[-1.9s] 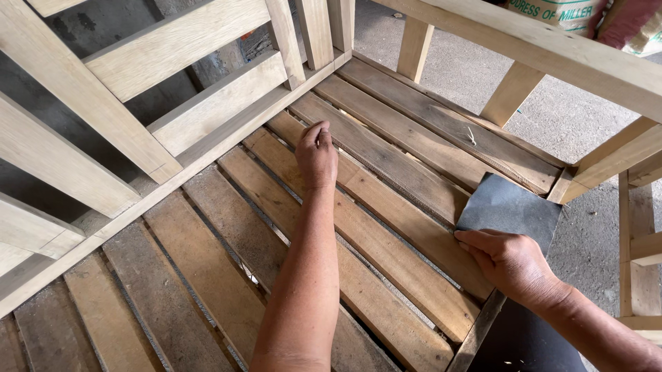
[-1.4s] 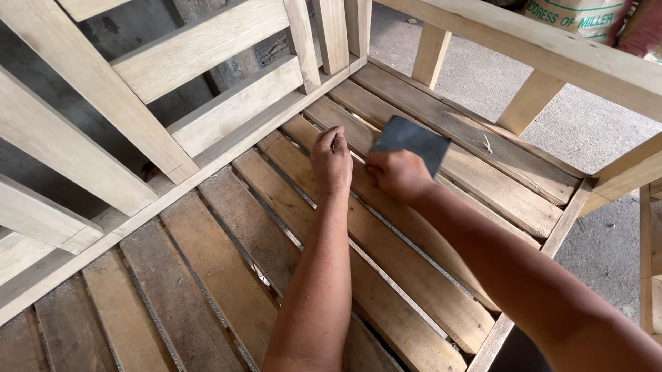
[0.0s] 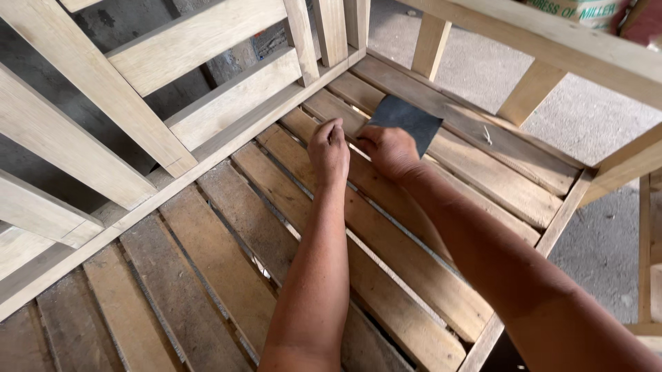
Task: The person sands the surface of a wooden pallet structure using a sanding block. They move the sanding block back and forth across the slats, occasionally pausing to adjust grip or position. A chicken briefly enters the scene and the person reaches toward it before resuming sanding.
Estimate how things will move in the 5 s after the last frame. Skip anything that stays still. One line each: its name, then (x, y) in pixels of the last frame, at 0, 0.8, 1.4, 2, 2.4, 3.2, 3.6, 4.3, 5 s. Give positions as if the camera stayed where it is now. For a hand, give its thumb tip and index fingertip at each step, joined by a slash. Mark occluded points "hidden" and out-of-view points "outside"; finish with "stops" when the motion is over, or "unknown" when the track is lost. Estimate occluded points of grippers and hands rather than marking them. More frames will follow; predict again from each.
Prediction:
dark gray sandpaper sheet: (405, 125) (436, 142) (431, 137) (458, 154) (461, 139) (472, 148) (513, 170) (531, 175) (497, 164)
left hand: (336, 121)/(340, 116) (342, 121)/(346, 117) (343, 122)/(347, 117) (345, 125)/(348, 119) (347, 122)/(349, 116) (347, 122)/(351, 116) (348, 123)/(352, 116) (351, 125)/(356, 117) (496, 172)/(503, 148)
right hand: (358, 142)/(358, 135) (393, 157)/(390, 152) (392, 161)/(390, 156) (418, 182)/(415, 174) (415, 157)/(415, 151) (422, 162)/(421, 155) (460, 188)/(457, 182) (477, 190)/(476, 185) (504, 186)/(501, 167)

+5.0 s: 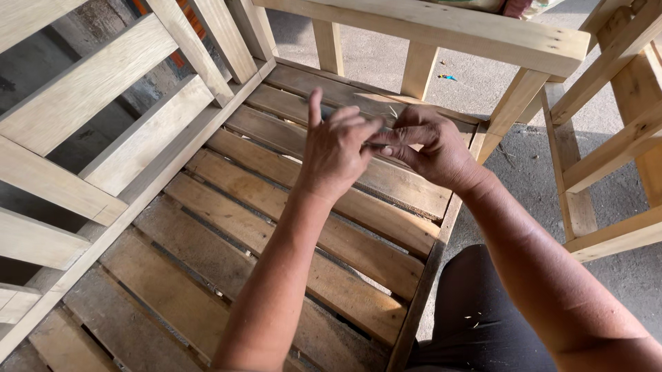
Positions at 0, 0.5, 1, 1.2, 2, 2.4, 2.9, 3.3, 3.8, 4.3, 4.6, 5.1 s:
dark gray sandpaper sheet: (374, 138) (328, 146) (330, 144) (394, 176) (398, 180) (370, 154) (356, 160) (301, 144) (290, 138) (317, 153) (375, 186) (378, 177)
left hand: (378, 145)/(377, 124) (365, 156)/(362, 138) (374, 144)/(373, 128) (438, 206)/(432, 206) (406, 220)/(416, 178) (373, 176)/(377, 149) (393, 168)/(386, 152) (339, 140)/(330, 132) (317, 124)/(317, 116) (347, 149)/(348, 140) (404, 191)/(407, 172) (409, 187)/(409, 163)
right hand: (383, 156)/(376, 141) (431, 121)/(433, 112) (438, 115)/(436, 111) (435, 118)/(434, 108) (435, 120)/(435, 108) (434, 121)/(434, 108) (434, 120)/(434, 108) (434, 119)/(434, 108) (424, 121)/(425, 101) stops

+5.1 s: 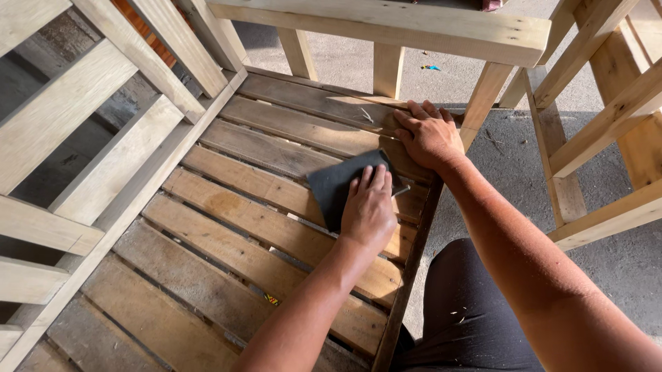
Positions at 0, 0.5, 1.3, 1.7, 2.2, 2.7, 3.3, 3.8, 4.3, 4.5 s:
dark gray sandpaper sheet: (352, 188) (355, 180) (353, 191) (351, 192) (359, 196) (381, 197) (387, 187) (386, 193) (362, 191) (315, 173)
left hand: (383, 196)/(382, 171) (387, 187)/(384, 165) (383, 201)/(383, 172) (385, 199)/(384, 174) (396, 201)/(394, 178) (424, 210)/(417, 198) (429, 202)/(423, 188) (423, 200)/(420, 186) (394, 187)/(394, 179) (352, 166)/(354, 164)
right hand: (396, 130)/(395, 108) (393, 129)/(393, 109) (398, 125)/(395, 110) (398, 125)/(395, 110) (398, 123)/(395, 110) (401, 113)/(401, 110) (410, 108)/(406, 112) (410, 107)/(410, 115) (409, 108)/(410, 117) (408, 112)/(411, 117)

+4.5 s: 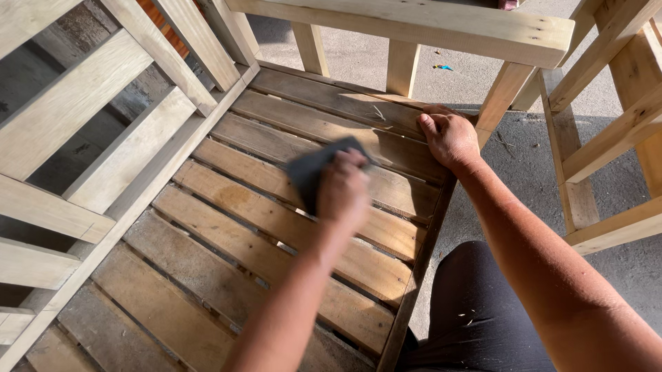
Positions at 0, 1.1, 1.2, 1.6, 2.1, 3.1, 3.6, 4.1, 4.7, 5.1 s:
dark gray sandpaper sheet: (325, 174) (280, 163) (273, 161) (276, 162) (276, 163) (269, 162) (269, 163) (271, 164) (268, 155) (272, 162)
left hand: (362, 168)/(364, 166) (312, 157)/(311, 147) (306, 144)/(301, 131) (305, 158)/(310, 158) (300, 159)/(307, 146) (304, 155)/(297, 144) (302, 153)/(295, 142) (302, 156)/(299, 145) (300, 144)/(295, 133) (303, 153)/(297, 142)
right hand: (420, 116)/(422, 120) (403, 136)/(408, 117) (403, 137)/(408, 118) (403, 135)/(406, 116) (404, 135)/(407, 116) (408, 133)/(409, 116) stops

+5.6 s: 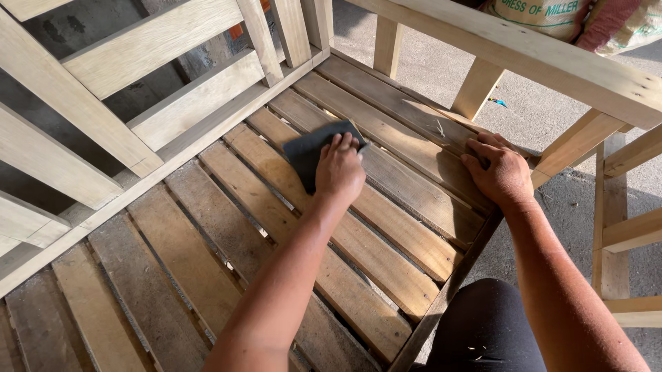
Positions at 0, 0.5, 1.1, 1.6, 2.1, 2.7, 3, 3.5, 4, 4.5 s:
dark gray sandpaper sheet: (322, 154) (316, 154) (306, 139) (306, 133) (306, 126) (333, 153) (291, 101) (318, 121) (329, 129) (342, 127)
left hand: (356, 154)/(351, 143) (349, 156)/(347, 145) (343, 134)/(336, 116) (338, 133)/(335, 121) (340, 122)/(330, 108) (368, 155)/(362, 135) (322, 92)/(312, 84) (351, 121)/(341, 104) (361, 132)/(361, 113) (375, 129)/(374, 111)
right hand: (465, 157)/(469, 141) (462, 153)/(465, 140) (448, 150)/(459, 132) (447, 149)/(458, 130) stops

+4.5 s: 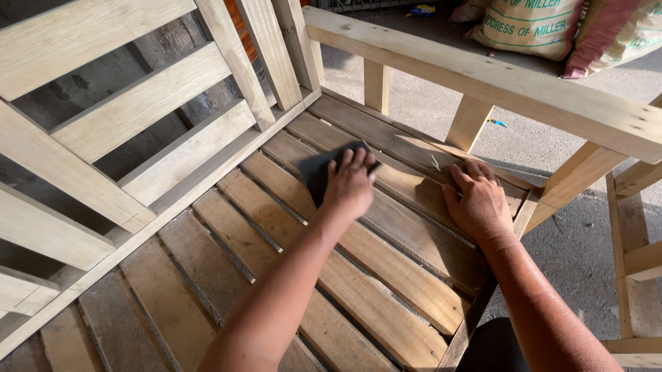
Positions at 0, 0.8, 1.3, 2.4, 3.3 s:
dark gray sandpaper sheet: (336, 172) (353, 169) (354, 172) (412, 190) (411, 181)
left hand: (370, 172)/(368, 153) (382, 171)/(383, 153) (385, 176)/(386, 160) (442, 202)/(449, 176) (445, 190)/(452, 165)
right hand: (445, 186)/(455, 164) (445, 186)/(454, 165) (449, 183)/(452, 166) (477, 183)/(470, 166) (484, 180)/(475, 167)

